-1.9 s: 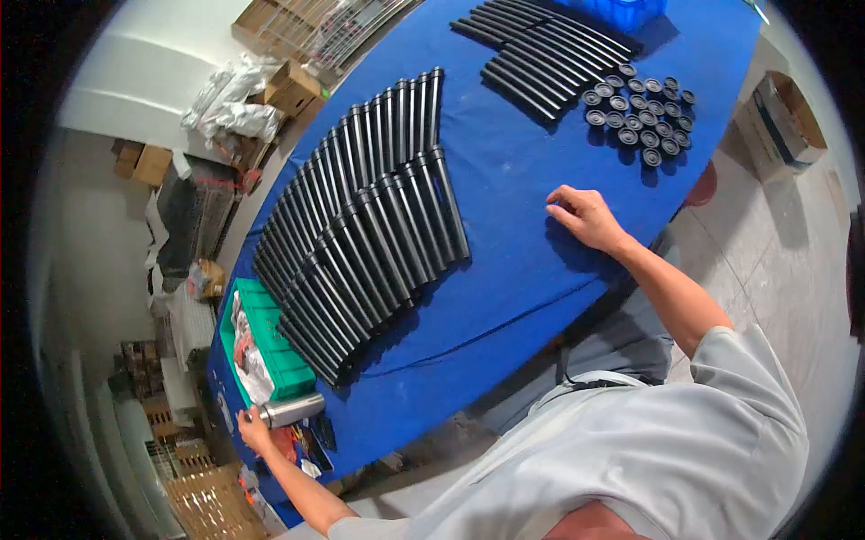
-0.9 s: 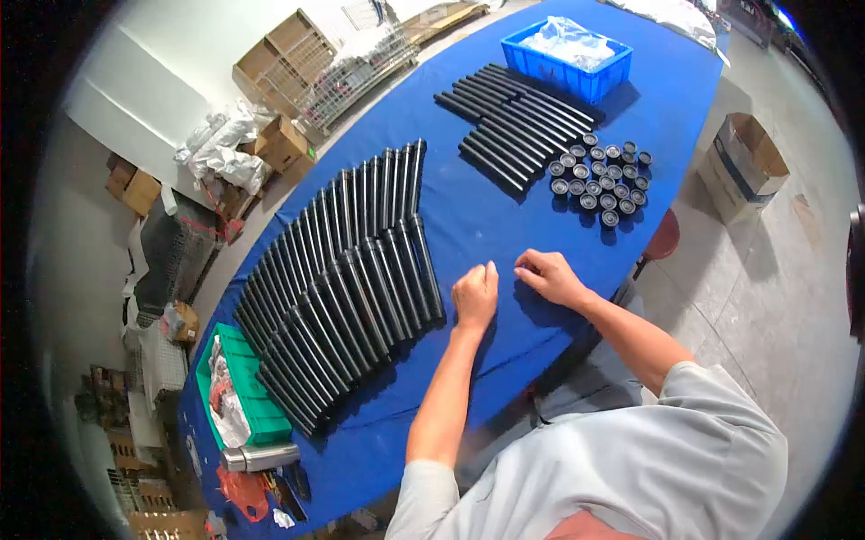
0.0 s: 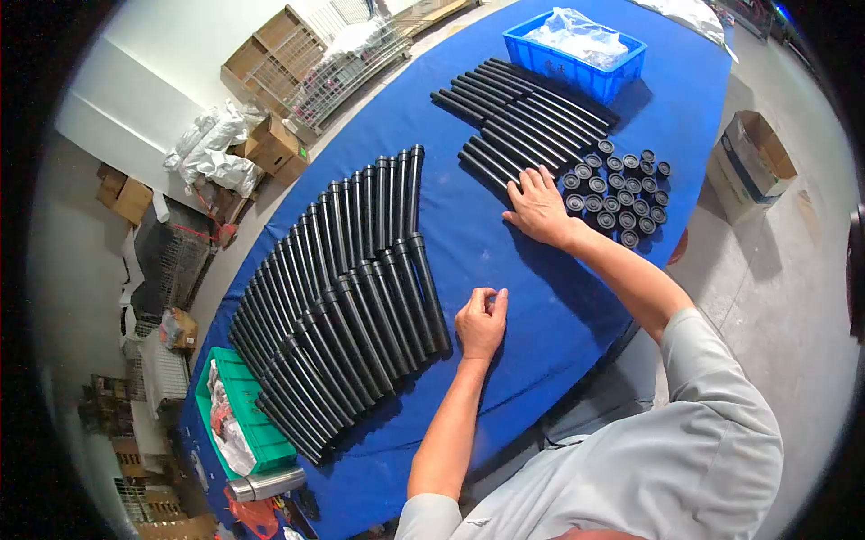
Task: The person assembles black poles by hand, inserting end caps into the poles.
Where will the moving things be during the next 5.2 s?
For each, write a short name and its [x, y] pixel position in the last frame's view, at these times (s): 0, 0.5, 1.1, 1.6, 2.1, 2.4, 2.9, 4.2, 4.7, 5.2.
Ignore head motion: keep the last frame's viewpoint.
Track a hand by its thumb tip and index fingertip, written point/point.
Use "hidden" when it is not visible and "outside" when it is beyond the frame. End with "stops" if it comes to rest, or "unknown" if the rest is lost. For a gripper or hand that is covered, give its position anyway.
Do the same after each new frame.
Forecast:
black pole: [492, 178] [480, 191] [484, 294] [491, 299] [490, 298] [490, 298] [486, 292] [455, 309] [508, 479] [513, 477]
black pole: [497, 170] [485, 181] [490, 284] [498, 285] stops
black pole: [503, 161] [493, 171] [499, 268] [508, 272] stops
pair of black poles: [518, 148] [518, 148] [518, 148] [518, 150] [496, 179] [514, 250] [524, 264] [533, 281] stops
left hand: [502, 291]/[492, 297] [492, 287]/[485, 290] [487, 288]/[480, 272] [498, 288]/[479, 270] [510, 292]/[488, 268] [511, 293]/[492, 273] [514, 283]/[498, 256] [471, 331]/[437, 308] [512, 493]/[502, 473] [507, 490]/[509, 472]
right hand: [505, 213]/[513, 180] [493, 209]/[482, 181] [501, 309]/[502, 274] [526, 193]/[525, 167] [512, 204]/[495, 182] [543, 276]/[525, 252] [544, 297]/[541, 270] [585, 349]/[581, 303] [512, 497]/[489, 479] [523, 489]/[506, 474]

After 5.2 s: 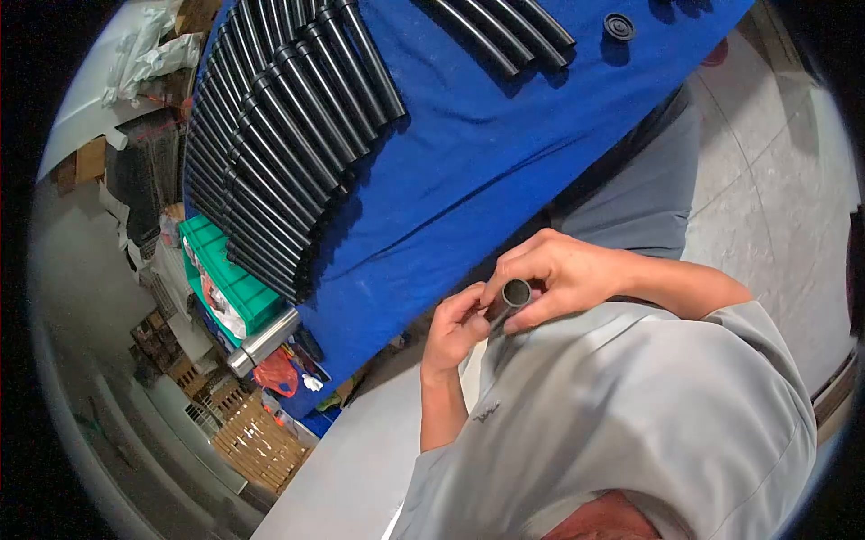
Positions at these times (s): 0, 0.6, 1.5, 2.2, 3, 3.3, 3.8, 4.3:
black pole: [506, 301] [423, 279] [496, 286] [444, 268] [411, 264] [415, 270] [428, 276] [426, 280]
round black end cap: [618, 27] [618, 27] [618, 27] [618, 27] [618, 27] [625, 35] [514, 232] [516, 234]
left hand: [497, 323]/[502, 292] [393, 291]/[406, 260] [504, 318]/[495, 288] [393, 270]/[409, 257] [442, 269]/[438, 230] [451, 261]/[437, 225] [470, 267]/[451, 236] [474, 265]/[454, 239]
right hand: [515, 333]/[490, 306] [504, 319]/[468, 257] [508, 310]/[478, 280] [497, 304]/[459, 255] [615, 81]/[612, 19] [635, 49]/[618, 19] [518, 257]/[500, 221] [520, 254]/[500, 220]

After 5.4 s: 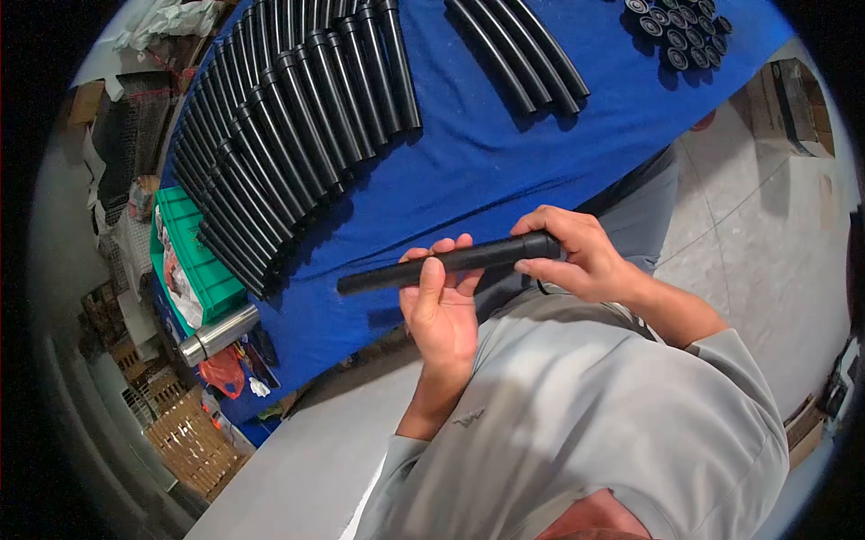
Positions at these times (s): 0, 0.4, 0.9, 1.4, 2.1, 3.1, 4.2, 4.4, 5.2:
black pole: [446, 263] [451, 263] [446, 267] [438, 261] [445, 259] [429, 260] [442, 254] stops
round black end cap: [543, 246] [545, 244] [541, 248] [539, 240] [543, 246] [535, 254] [537, 261] [538, 262] hidden
right hand: [524, 266]/[520, 235] [524, 264]/[521, 236] [520, 266]/[518, 238] [516, 271]/[506, 223] [518, 265]/[514, 230] [510, 278]/[501, 248] [512, 284]/[503, 250] [515, 285]/[505, 249] [515, 277]/[504, 238]

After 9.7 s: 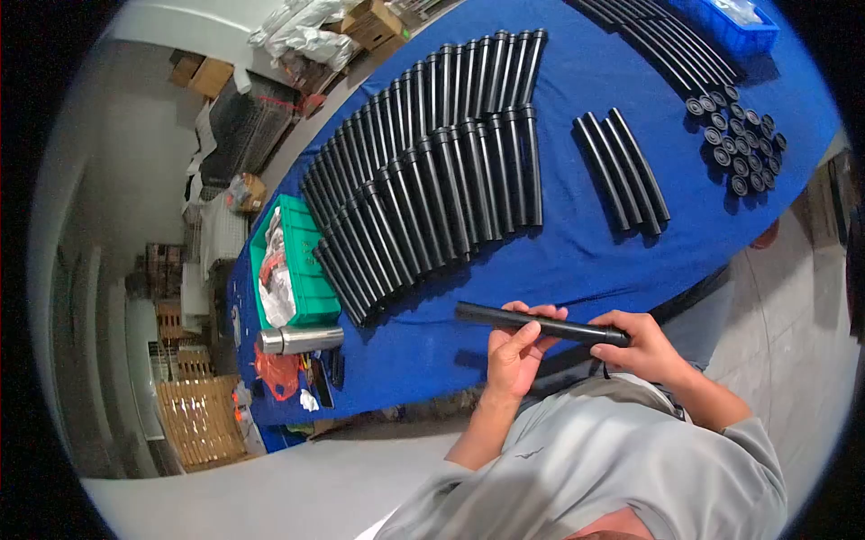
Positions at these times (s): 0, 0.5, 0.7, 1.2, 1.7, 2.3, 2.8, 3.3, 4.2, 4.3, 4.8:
black pole: [541, 324] [541, 324] [542, 322] [551, 319] [582, 290] [571, 283] [526, 207] [496, 169] [495, 177] stops
black pole: [604, 173] [604, 173] [604, 173] [604, 173] [604, 173] [604, 173] [604, 173] [604, 173] [594, 180] [585, 182] [574, 182]
round black end cap: [618, 337] [612, 342] [620, 333] [628, 322] [605, 240] [586, 236] [528, 161] [489, 118] stops
round black end cap: hidden hidden hidden hidden hidden hidden hidden hidden [709, 110] [709, 110] [698, 144]
left hand: [532, 323]/[525, 308] [530, 319]/[524, 309] [527, 317]/[522, 307] [483, 314]/[487, 303] [584, 338]/[571, 295] [577, 320]/[571, 286] [537, 243]/[522, 205] [501, 168]/[490, 144] [600, 196]/[579, 177] [606, 198]/[581, 179] [598, 192]/[586, 173]
right hand: [596, 353]/[591, 331] [591, 352]/[587, 323] [594, 352]/[591, 322] [603, 340]/[600, 310] [593, 260]/[590, 234] [583, 257]/[580, 238] [582, 289]/[587, 247] [589, 289]/[590, 267] [629, 265]/[634, 254] [669, 185]/[677, 167] [691, 115]/[692, 94]

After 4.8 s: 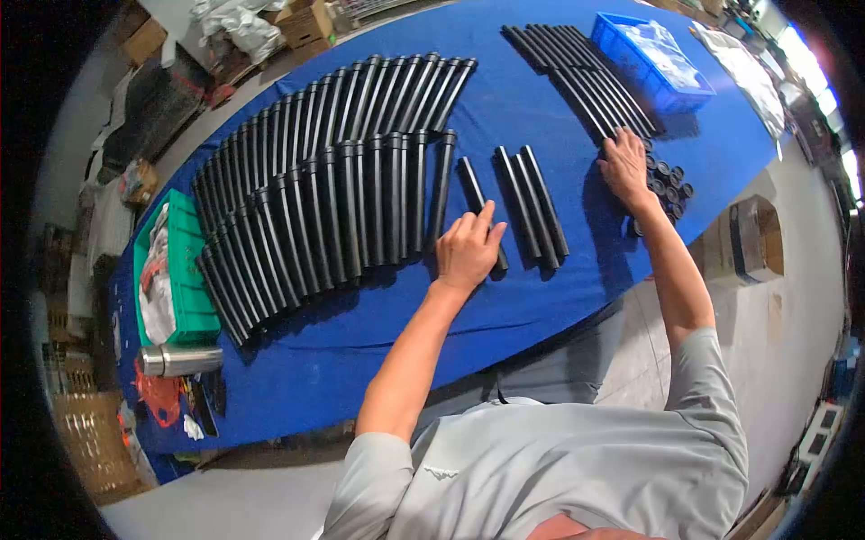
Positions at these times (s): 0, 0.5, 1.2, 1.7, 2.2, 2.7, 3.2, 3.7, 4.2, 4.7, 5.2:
black pole: [482, 212] [482, 212] [482, 212] [483, 225] [437, 337] [475, 390] [482, 404] [452, 370] [496, 354] [487, 368] [429, 369]
round black end cap: [611, 189] [593, 214] [596, 215] [602, 216] [601, 266] stops
left hand: [501, 225]/[491, 206] [459, 188]/[468, 166] [444, 187]/[450, 167] [488, 245]/[493, 214] [428, 344]/[434, 316] [456, 417]/[461, 390] [454, 422]/[459, 411] [406, 371]/[416, 352] [442, 378]/[428, 364] [460, 402]/[464, 378] [407, 385]/[412, 359]
right hand: [603, 161]/[609, 142] [587, 216]/[599, 205] [589, 216]/[600, 205] [596, 216]/[608, 201] [597, 275]/[603, 248] [502, 413]/[479, 349] [486, 411]/[471, 391] [485, 416]/[470, 366] [485, 379]/[485, 350] [494, 378]/[490, 355] [592, 279]/[597, 247]

